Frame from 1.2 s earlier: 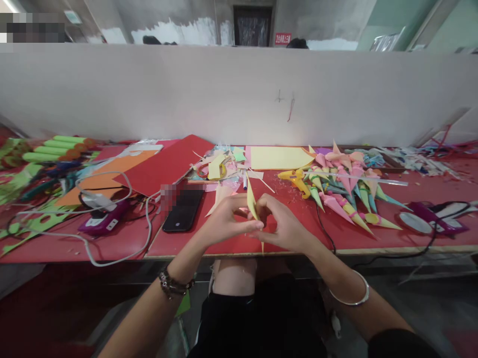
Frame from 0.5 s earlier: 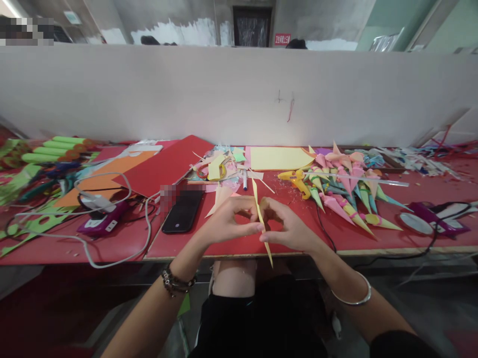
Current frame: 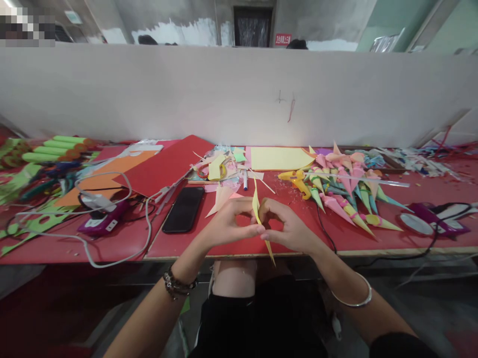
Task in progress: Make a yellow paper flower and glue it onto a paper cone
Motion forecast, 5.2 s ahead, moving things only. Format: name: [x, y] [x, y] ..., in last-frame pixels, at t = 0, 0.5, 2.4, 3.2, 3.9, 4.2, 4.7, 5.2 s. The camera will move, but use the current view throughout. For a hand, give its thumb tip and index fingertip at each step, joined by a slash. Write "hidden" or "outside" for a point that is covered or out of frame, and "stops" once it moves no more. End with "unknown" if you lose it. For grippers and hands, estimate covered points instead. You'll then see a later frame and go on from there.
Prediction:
yellow paper sheet: [259, 218] [261, 216] [253, 225] [256, 233] [269, 210] [261, 219] [252, 213] [262, 209]
left hand: [266, 230]/[257, 229] [273, 233]/[260, 230] [237, 184]/[232, 200] [242, 187]/[230, 205] [239, 205]/[236, 213] [225, 197]/[223, 208] [229, 201]/[225, 199] [231, 203]/[232, 213]
right hand: [258, 240]/[265, 227] [257, 240]/[265, 228] [281, 198]/[273, 215] [283, 204]/[293, 225] [298, 197]/[298, 215] [303, 194]/[300, 211] [276, 220]/[273, 212] [293, 206]/[287, 205]

